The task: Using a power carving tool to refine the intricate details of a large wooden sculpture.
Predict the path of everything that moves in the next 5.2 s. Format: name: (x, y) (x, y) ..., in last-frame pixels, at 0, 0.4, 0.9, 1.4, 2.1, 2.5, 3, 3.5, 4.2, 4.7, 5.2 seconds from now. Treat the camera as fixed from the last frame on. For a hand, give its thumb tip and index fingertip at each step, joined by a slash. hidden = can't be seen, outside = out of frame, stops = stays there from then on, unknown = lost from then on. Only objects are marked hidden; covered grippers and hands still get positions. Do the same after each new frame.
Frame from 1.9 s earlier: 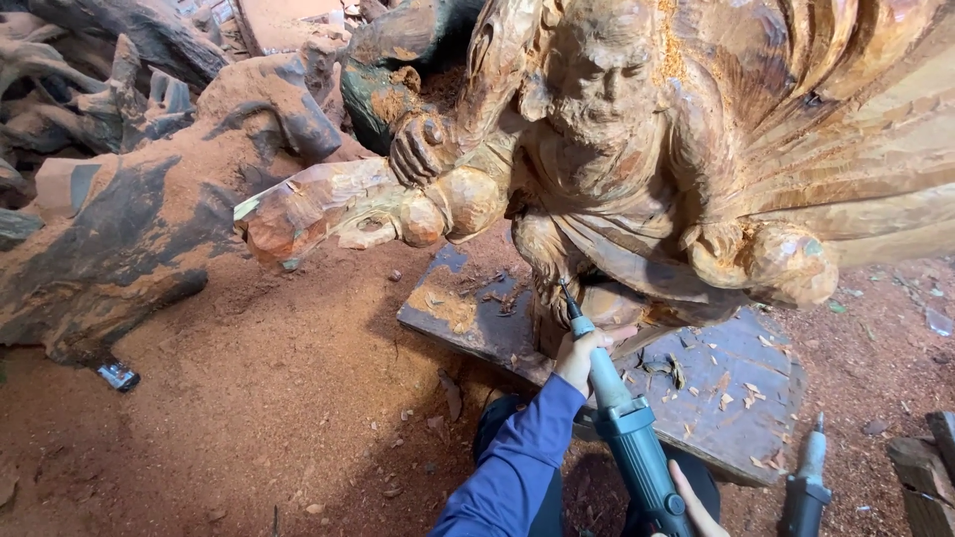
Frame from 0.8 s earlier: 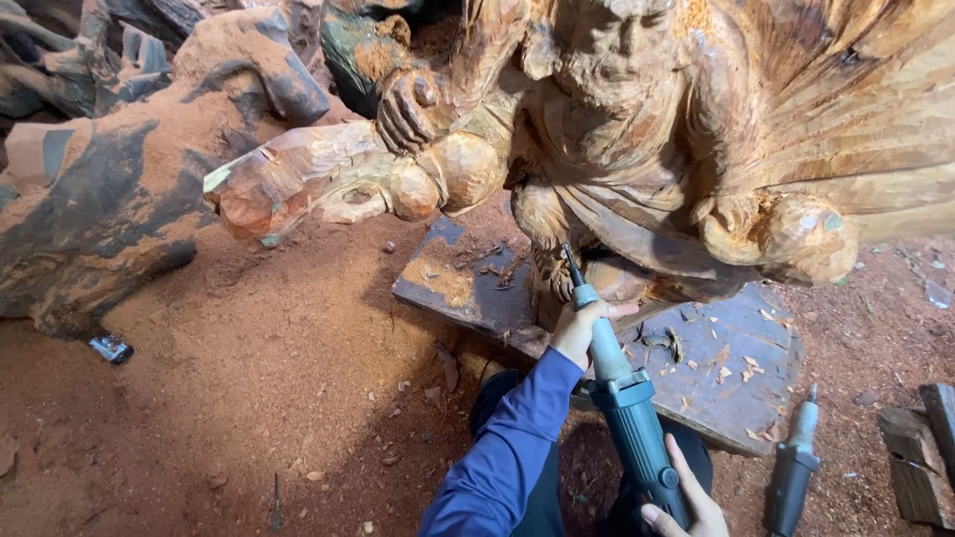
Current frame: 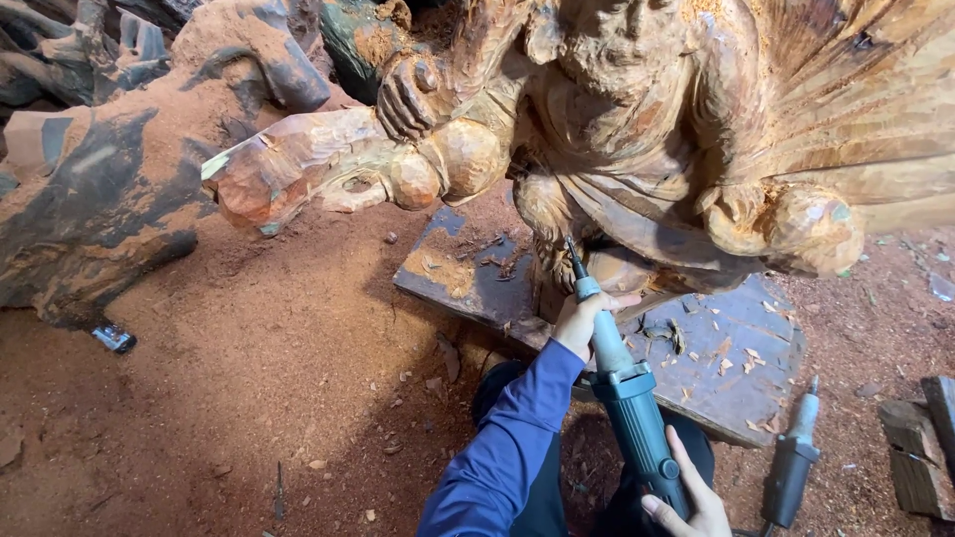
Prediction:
left hand: (612, 306)/(631, 297) (611, 306)/(613, 308) (609, 305)/(626, 301) (611, 306)/(623, 302) (605, 303)/(622, 304) (605, 310)/(611, 307) (598, 308)/(620, 298) (595, 307)/(596, 314) (593, 305)/(590, 314) (594, 307)/(617, 297) (597, 307)/(618, 298)

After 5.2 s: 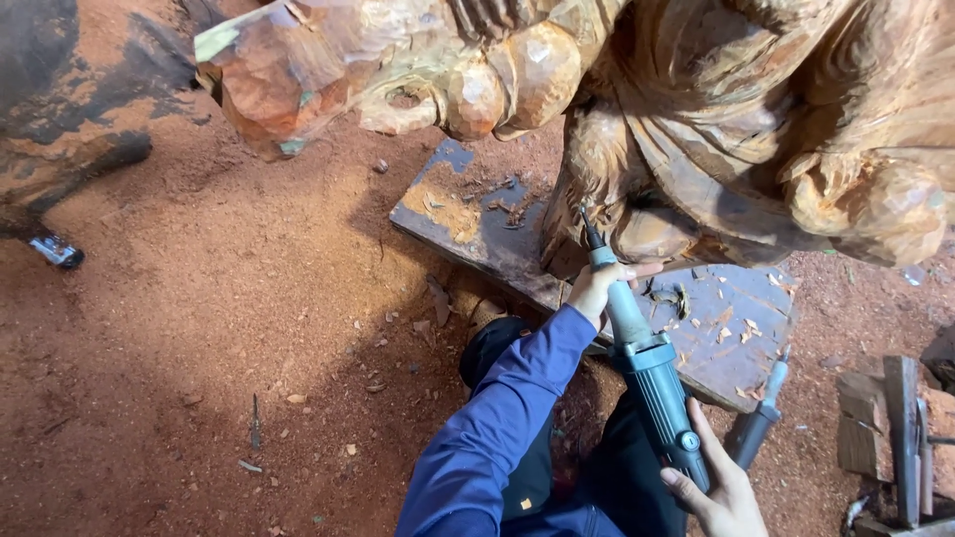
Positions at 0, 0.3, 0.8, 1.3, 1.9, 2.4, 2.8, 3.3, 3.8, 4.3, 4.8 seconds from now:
teal and grey power carving grinder: (645, 358) (647, 360) (649, 362) (637, 363) (628, 370) (628, 367) (627, 366) (629, 366) (626, 365) (624, 383) (625, 367)
left hand: (631, 273)/(652, 266) (632, 276)/(652, 269) (636, 279)/(654, 267) (642, 277)/(656, 267) (635, 286)/(658, 269) (638, 282)/(660, 266) (636, 281)/(658, 266) (635, 282)/(656, 266) (634, 280)/(655, 266) (640, 294)/(654, 271) (637, 284)/(646, 272)
right hand: (662, 471)/(694, 400) (666, 472)/(695, 402) (666, 474)/(695, 404) (640, 478)/(679, 410) (620, 484)/(663, 420) (620, 481)/(662, 416) (620, 478)/(661, 415) (621, 480)/(662, 417) (622, 478)/(663, 415) (613, 494)/(659, 430) (618, 480)/(661, 417)

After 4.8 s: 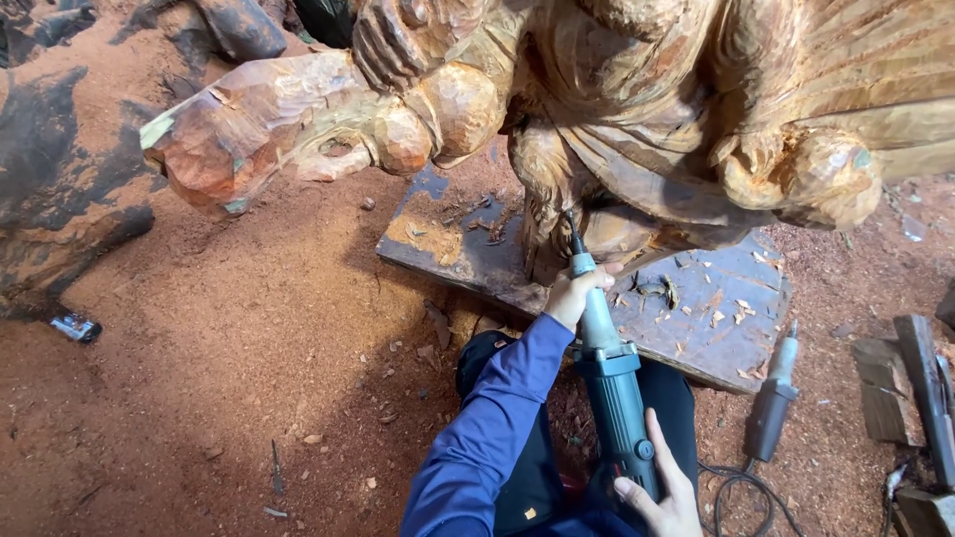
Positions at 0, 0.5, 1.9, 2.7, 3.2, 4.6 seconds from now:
teal and grey power carving grinder: (609, 364) (606, 364) (616, 417) (594, 379) (593, 378) (596, 385)
left hand: (608, 282)/(618, 269) (602, 283)/(616, 267) (625, 326)/(631, 305) (584, 298)/(592, 275) (583, 299)/(591, 275) (593, 302)/(596, 275)
right hand: (616, 478)/(652, 410) (613, 480)/(648, 409) (636, 490)/(638, 415) (610, 455)/(622, 389) (609, 453)/(621, 385) (608, 459)/(624, 396)

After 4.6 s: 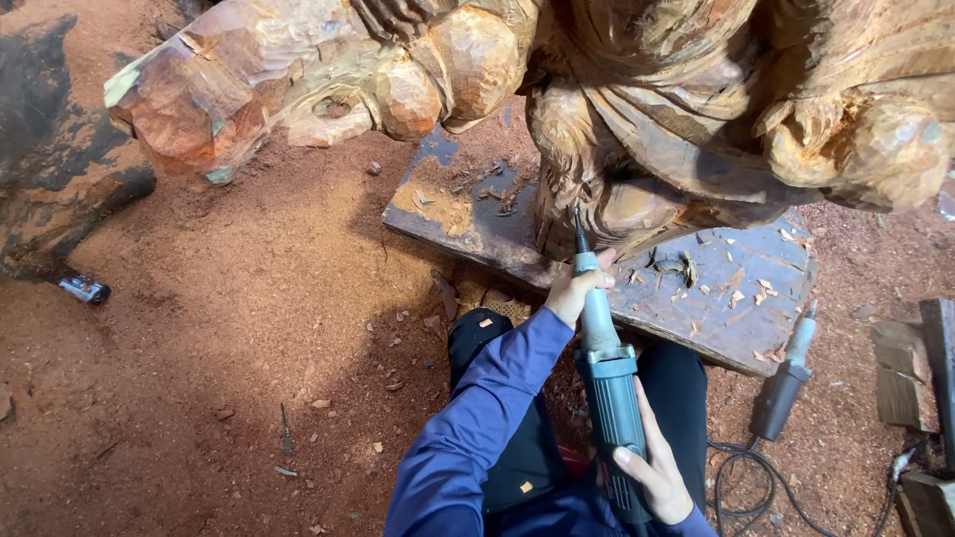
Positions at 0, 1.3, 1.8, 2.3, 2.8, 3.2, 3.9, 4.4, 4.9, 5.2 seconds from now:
teal and grey power carving grinder: (609, 367) (608, 337) (612, 340) (612, 349) (627, 385) (627, 385) (649, 368) (658, 323) (658, 323) (651, 325)
left hand: (609, 280)/(614, 251) (599, 256)/(615, 248) (601, 258)/(616, 247) (599, 263)/(610, 249) (639, 304)/(647, 300) (639, 307)/(650, 303) (636, 280)/(641, 268) (631, 235)/(635, 251) (629, 239)/(639, 248) (623, 241)/(649, 238)
right hand: (618, 444)/(637, 379) (622, 435)/(652, 367) (624, 438)/(655, 368) (624, 453)/(656, 380) (609, 459)/(653, 397) (609, 459)/(647, 398) (665, 481)/(696, 404) (704, 439)/(720, 373) (700, 439)/(718, 372) (694, 438)/(710, 370)

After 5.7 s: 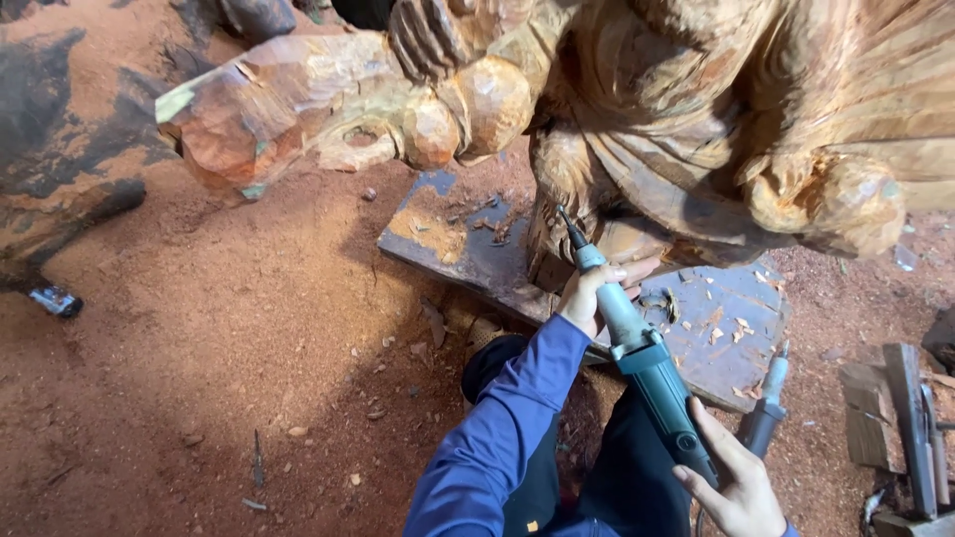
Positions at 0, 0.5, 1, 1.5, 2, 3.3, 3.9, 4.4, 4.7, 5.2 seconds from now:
teal and grey power carving grinder: (640, 355) (645, 361) (658, 421) (667, 351) (657, 319) (656, 323) (658, 326) (659, 325) (659, 326) (658, 378)
left hand: (621, 273)/(652, 261) (630, 279)/(649, 263) (690, 351)/(699, 342) (690, 265)/(700, 248) (679, 232)/(697, 220) (684, 237)/(692, 228) (685, 236)/(680, 227) (686, 235)/(693, 231) (692, 238)/(695, 232) (716, 291)/(705, 282)
right hand: (677, 469)/(694, 403) (671, 473)/(693, 409) (660, 506)/(634, 452) (665, 446)/(695, 380) (656, 412)/(686, 351) (655, 415)/(683, 354) (657, 419)/(683, 357) (660, 422)/(685, 357) (653, 424)/(679, 360) (655, 461)/(668, 397)

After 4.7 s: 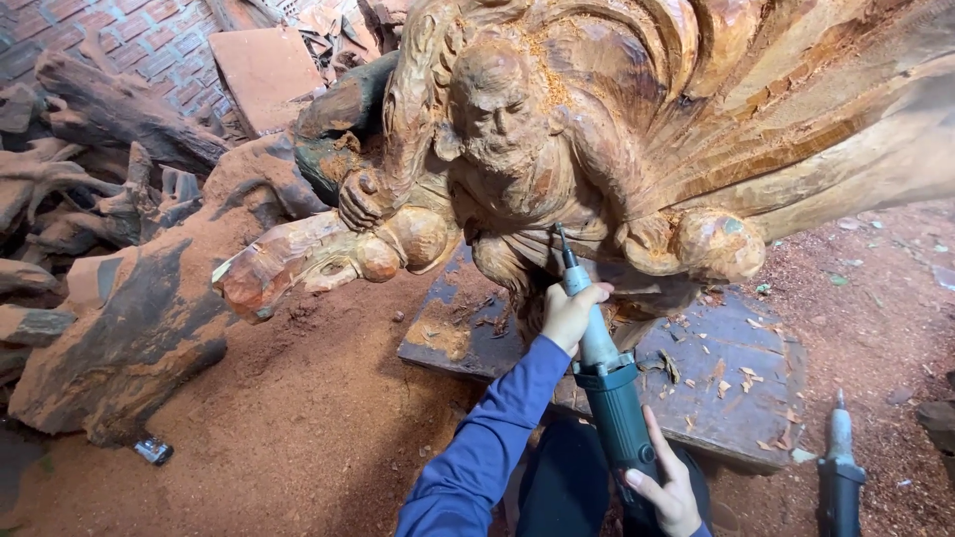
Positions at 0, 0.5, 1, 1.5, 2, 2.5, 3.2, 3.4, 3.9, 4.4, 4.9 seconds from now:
teal and grey power carving grinder: (607, 376) (612, 423) (665, 364) (647, 340) (652, 341) (648, 341) (640, 439) (632, 454) (650, 428) (686, 417) (693, 419)
left hand: (605, 296)/(609, 291) (621, 333)/(616, 328) (660, 265)/(673, 255) (631, 246)/(649, 254) (630, 245)/(668, 249) (631, 246)/(665, 249) (616, 328)/(632, 320) (616, 345)/(632, 340) (646, 326)/(660, 309) (660, 308)/(671, 288) (666, 315)/(671, 279)
right hand: (626, 472)/(647, 409) (636, 511)/(649, 448) outside/(730, 429) (690, 512)/(707, 399) (690, 509)/(709, 399) (682, 514)/(709, 407) outside/(708, 488) outside/(699, 507) outside/(708, 490) outside/(760, 476) outside/(768, 479)

